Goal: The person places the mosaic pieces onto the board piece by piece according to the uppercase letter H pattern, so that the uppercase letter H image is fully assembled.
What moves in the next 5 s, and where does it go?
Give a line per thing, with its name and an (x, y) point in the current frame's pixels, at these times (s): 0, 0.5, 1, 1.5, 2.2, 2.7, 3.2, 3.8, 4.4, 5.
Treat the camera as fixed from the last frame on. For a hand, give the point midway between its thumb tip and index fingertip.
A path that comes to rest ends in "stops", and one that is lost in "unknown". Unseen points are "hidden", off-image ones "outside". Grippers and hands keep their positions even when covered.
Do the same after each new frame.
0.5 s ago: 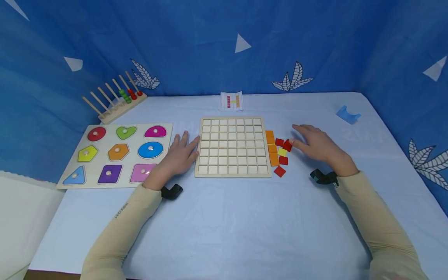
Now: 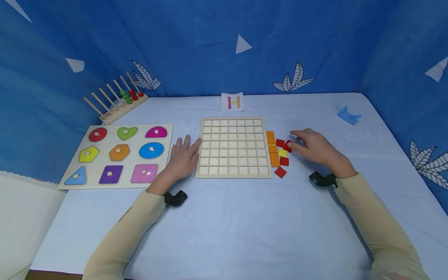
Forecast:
red square mosaic tile: (289, 144) (289, 144) (289, 144) (290, 143) (289, 144) (289, 143) (285, 136) (253, 128) (233, 129) (225, 129)
right hand: (291, 140) (289, 145) (290, 145) (291, 145) (290, 145) (289, 144) (285, 138) (253, 130) (232, 130) (223, 130)

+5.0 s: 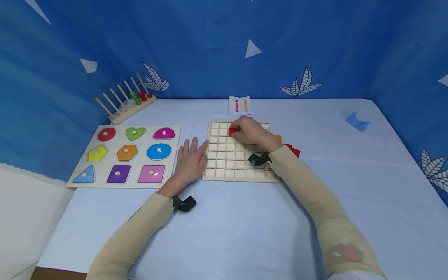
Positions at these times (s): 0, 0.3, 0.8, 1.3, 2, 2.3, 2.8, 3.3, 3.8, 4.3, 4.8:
right hand: (230, 132) (230, 133) (230, 132) (230, 133) (249, 131) (273, 137) (294, 145) (293, 144) (291, 145) stops

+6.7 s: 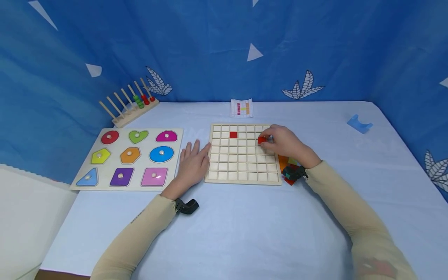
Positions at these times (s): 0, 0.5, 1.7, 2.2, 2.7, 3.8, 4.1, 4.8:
red square mosaic tile: (262, 140) (244, 139) (233, 141) stops
right hand: (261, 142) (242, 142) (232, 141) (233, 142) (232, 142) (232, 142) (233, 142) (265, 140)

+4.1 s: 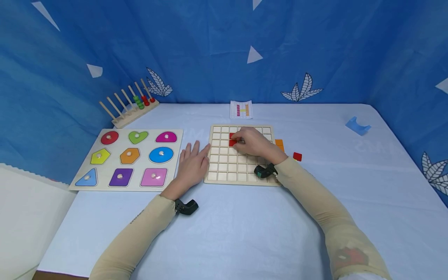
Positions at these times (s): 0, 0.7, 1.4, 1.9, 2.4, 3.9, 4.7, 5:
red square mosaic tile: (298, 156) (298, 156) (298, 156) (298, 156) (297, 156) (297, 155) (289, 150) (276, 147)
right hand: (233, 143) (264, 142) (293, 152) (297, 155) (298, 157) (298, 158) (289, 153) (275, 150)

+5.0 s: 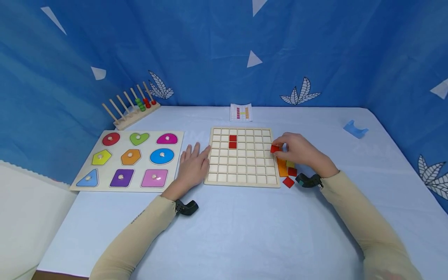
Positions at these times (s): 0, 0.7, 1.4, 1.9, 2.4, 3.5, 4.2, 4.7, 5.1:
red square mosaic tile: (275, 149) (240, 147) (234, 151) stops
right hand: (274, 152) (239, 150) (232, 153) (232, 153) (231, 154) (231, 154) (232, 153) (256, 150) (281, 155)

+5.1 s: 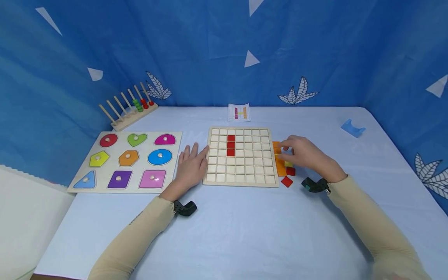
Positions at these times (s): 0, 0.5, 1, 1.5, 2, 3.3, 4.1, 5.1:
red square mosaic tile: (290, 171) (290, 171) (291, 171) (290, 171) (291, 171) (290, 172) (277, 162) (234, 157)
right hand: (279, 154) (291, 165) (291, 171) (290, 174) (290, 175) (290, 175) (275, 165) (231, 160)

